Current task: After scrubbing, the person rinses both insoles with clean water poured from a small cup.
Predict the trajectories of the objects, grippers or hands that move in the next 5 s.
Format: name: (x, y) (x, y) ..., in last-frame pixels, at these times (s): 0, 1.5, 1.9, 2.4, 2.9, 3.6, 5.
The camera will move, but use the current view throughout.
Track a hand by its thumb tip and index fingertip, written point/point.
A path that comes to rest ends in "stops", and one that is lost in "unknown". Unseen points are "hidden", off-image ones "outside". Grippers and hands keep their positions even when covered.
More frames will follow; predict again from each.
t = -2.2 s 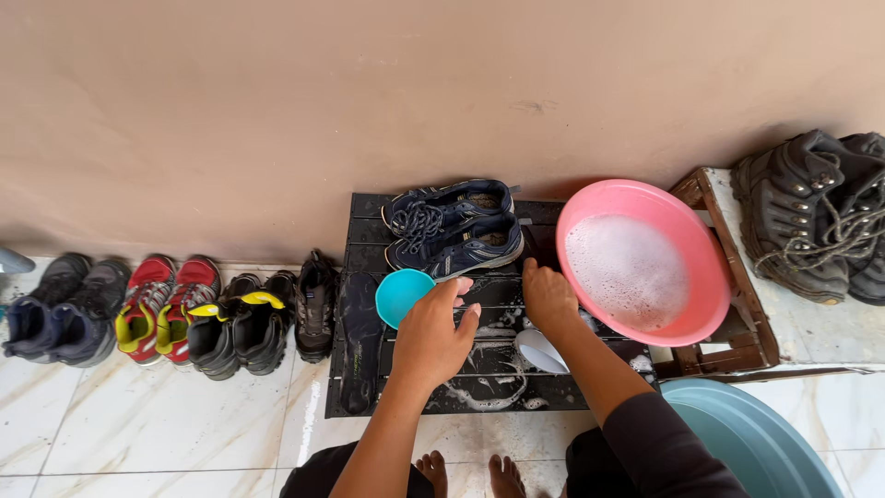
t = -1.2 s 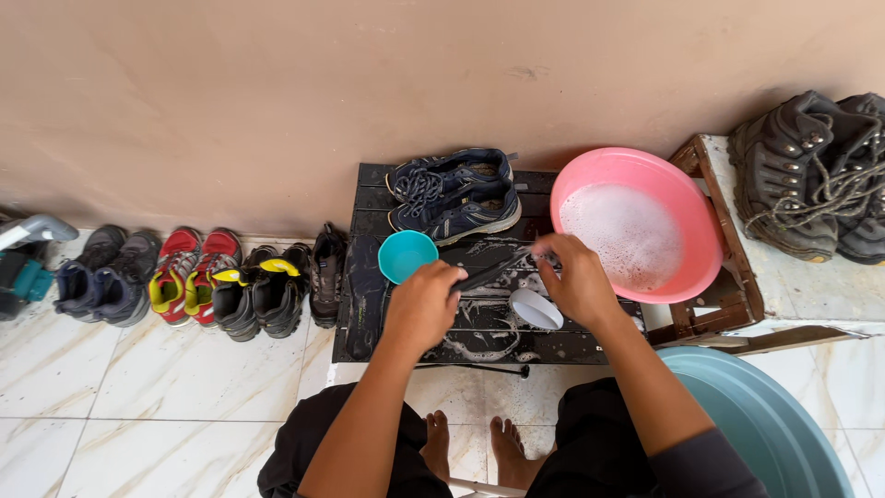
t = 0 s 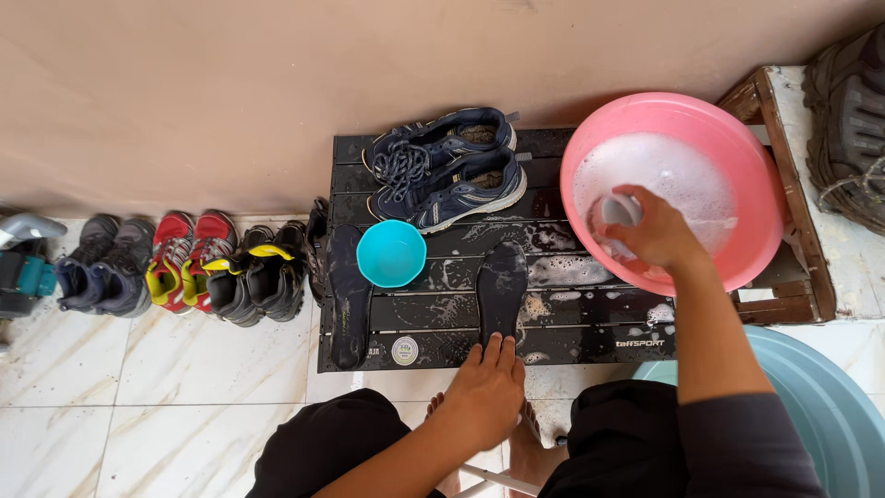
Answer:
black shoe insole: (499, 297) (504, 284) (500, 273) (493, 318) (497, 302) (503, 298) (487, 318)
white scrub brush: (615, 217) (476, 312) (485, 297) (476, 289) (500, 262) (516, 251) (485, 290)
left hand: (516, 409)/(518, 357) (511, 400)/(503, 376) (504, 390)/(505, 342) (506, 392)/(499, 346) (508, 393)/(500, 343) (503, 383)/(498, 338) (509, 389)/(501, 343)
right hand: (607, 231)/(614, 194) (477, 333)/(462, 294) (485, 320)/(471, 275) (476, 306)/(467, 264) (498, 279)/(498, 236) (510, 261)/(514, 223) (483, 310)/(470, 272)

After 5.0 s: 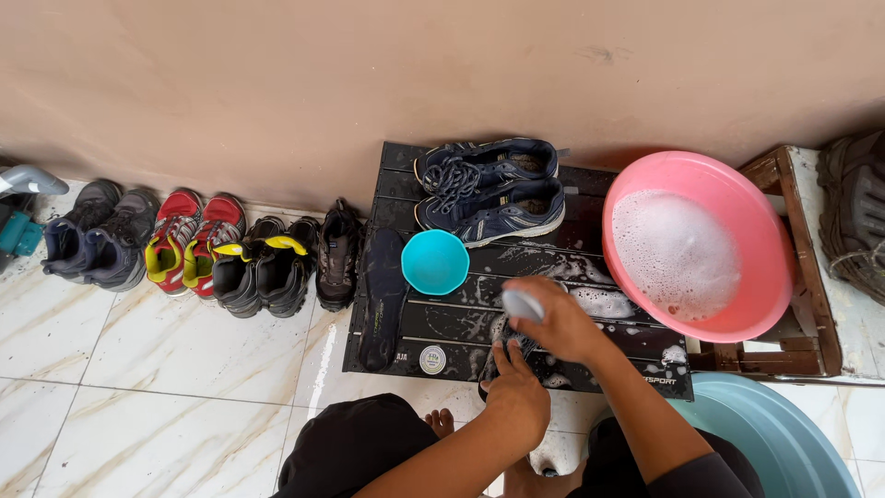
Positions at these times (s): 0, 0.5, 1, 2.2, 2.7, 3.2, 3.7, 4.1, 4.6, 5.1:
black shoe insole: (509, 335) (507, 324) (510, 313) (520, 305) (518, 310) (524, 310) (524, 319) (555, 295) (539, 313) (489, 315)
white scrub brush: (521, 306) (530, 311) (529, 322) (546, 269) (528, 270) (535, 270) (534, 281) (505, 320) (576, 269) (527, 276)
left hand: (527, 407)/(520, 361) (508, 420)/(515, 363) (507, 415)/(506, 349) (508, 421)/(514, 358) (514, 404)/(511, 355) (513, 420)/(514, 360) (517, 402)/(513, 358) (521, 404)/(521, 377) (516, 432)/(525, 379) (507, 411)/(510, 332)
right hand: (514, 326)/(505, 287) (521, 328)/(515, 292) (522, 339)/(519, 301) (538, 277)/(541, 246) (525, 287)/(519, 248) (530, 285)/(527, 250) (527, 297)/(527, 263) (509, 347)/(489, 307) (562, 278)/(589, 236) (513, 289)/(527, 258)

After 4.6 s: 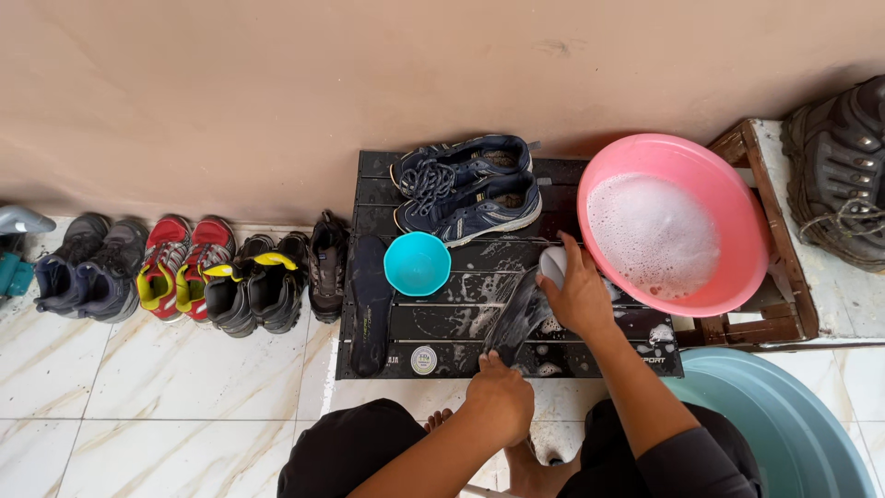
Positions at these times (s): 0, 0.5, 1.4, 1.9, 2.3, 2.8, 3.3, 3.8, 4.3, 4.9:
black shoe insole: (521, 311) (473, 317) (474, 333) (484, 315) (496, 310) (490, 308) (495, 312) (497, 309) (497, 339) (495, 322)
white scrub brush: (553, 266) (506, 276) (482, 297) (498, 287) (524, 275) (517, 289) (517, 277) (518, 274) (518, 293) (524, 283)
left hand: (505, 431)/(512, 378) (495, 410)/(494, 333) (501, 384)/(503, 337) (518, 394)/(503, 334) (512, 372)/(503, 328) (478, 364)/(500, 319) (477, 359)/(502, 317) (480, 354)/(501, 316) (483, 372)/(499, 309) (493, 356)/(495, 292)
right hand: (540, 276)/(564, 233) (493, 290)/(504, 258) (472, 316)/(470, 278) (491, 302)/(487, 267) (519, 289)/(516, 252) (505, 303)/(513, 267) (511, 289)/(505, 256) (518, 287)/(510, 255) (511, 309)/(521, 278) (517, 290)/(533, 266)

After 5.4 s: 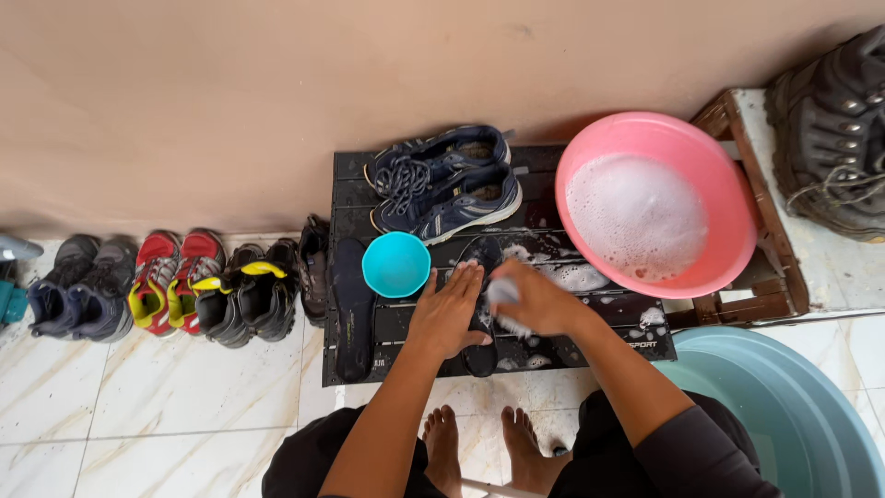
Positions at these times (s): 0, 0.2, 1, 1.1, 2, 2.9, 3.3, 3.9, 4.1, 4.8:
black shoe insole: (481, 307) (490, 308) (484, 287) (487, 292) (504, 316) (492, 323) (490, 328) (488, 332) (493, 327) (500, 316)
white scrub brush: (506, 300) (501, 274) (503, 312) (533, 306) (620, 226) (514, 288) (502, 295) (501, 304) (519, 284) (537, 274)
left hand: (486, 339)/(480, 269) (497, 339)/(481, 272) (504, 353)/(478, 268) (516, 347)/(477, 272) (495, 343)/(476, 306) (478, 408)/(479, 333) (485, 385)/(478, 335) (485, 393)/(475, 335) (478, 374)/(475, 336) (483, 400)/(474, 331)
right hand: (494, 303)/(496, 280) (495, 286)/(505, 250) (498, 334)/(502, 299) (530, 329)/(532, 293) (593, 239)/(612, 214) (504, 300)/(516, 265) (488, 305)/(501, 275) (490, 317)/(501, 278) (507, 302)/(515, 271) (524, 285)/(543, 255)

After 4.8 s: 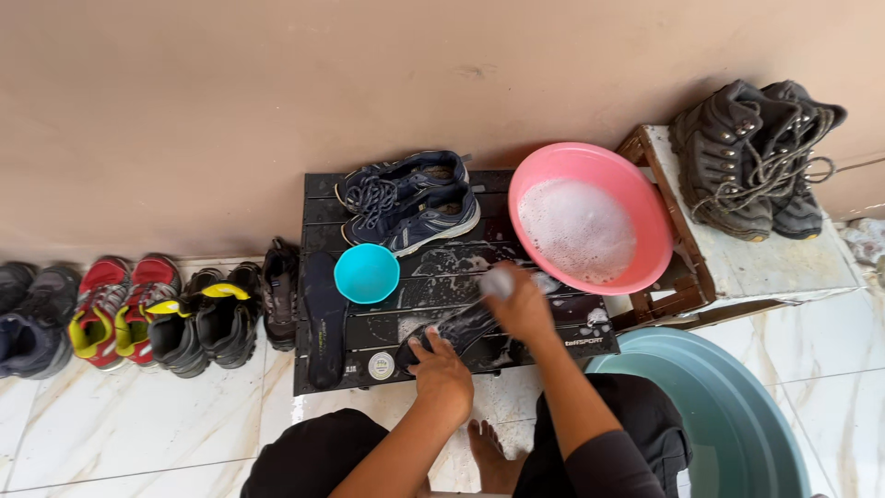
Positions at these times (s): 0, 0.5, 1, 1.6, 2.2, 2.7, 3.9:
black shoe insole: (465, 326) (471, 320) (457, 326) (454, 313) (425, 335) (417, 336) (414, 335)
white scrub brush: (496, 284) (508, 284) (481, 301) (491, 286) (471, 287) (474, 301) (469, 293)
left hand: (452, 407)/(441, 342) (446, 346)/(450, 325) (441, 345)/(438, 315) (436, 338)/(435, 330) (458, 346)/(468, 316) (462, 341)/(468, 320) (453, 334)/(467, 314)
right hand: (485, 294)/(501, 266) (495, 292)/(515, 253) (469, 319)/(481, 282) (478, 298)/(498, 271) (463, 293)/(462, 262) (465, 313)/(473, 282) (462, 306)/(462, 274)

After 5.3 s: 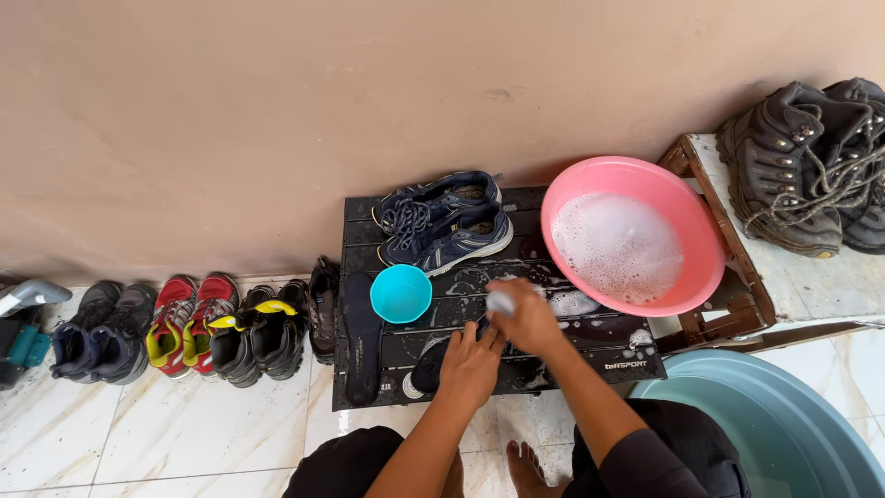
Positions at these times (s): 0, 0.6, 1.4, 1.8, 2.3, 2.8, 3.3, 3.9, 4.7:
black shoe insole: (442, 354) (440, 356) (492, 329) (492, 318) (484, 330) (478, 339) (473, 345) (481, 342) (474, 345)
white scrub brush: (501, 302) (508, 299) (544, 325) (561, 308) (548, 310) (517, 302) (504, 305) (513, 297) (487, 303)
left hand: (490, 354)/(502, 335) (489, 354)/(503, 332) (489, 359)/(466, 322) (498, 339)/(487, 383) (470, 359)/(471, 347) (477, 383)/(491, 348) stops
right hand: (492, 315)/(489, 286) (500, 310)/(499, 283) (530, 336)/(533, 305) (542, 315)/(553, 285) (538, 321)/(549, 287) (511, 314)/(514, 283) (499, 317)/(499, 289) (504, 307)/(505, 278) (487, 317)/(483, 288)

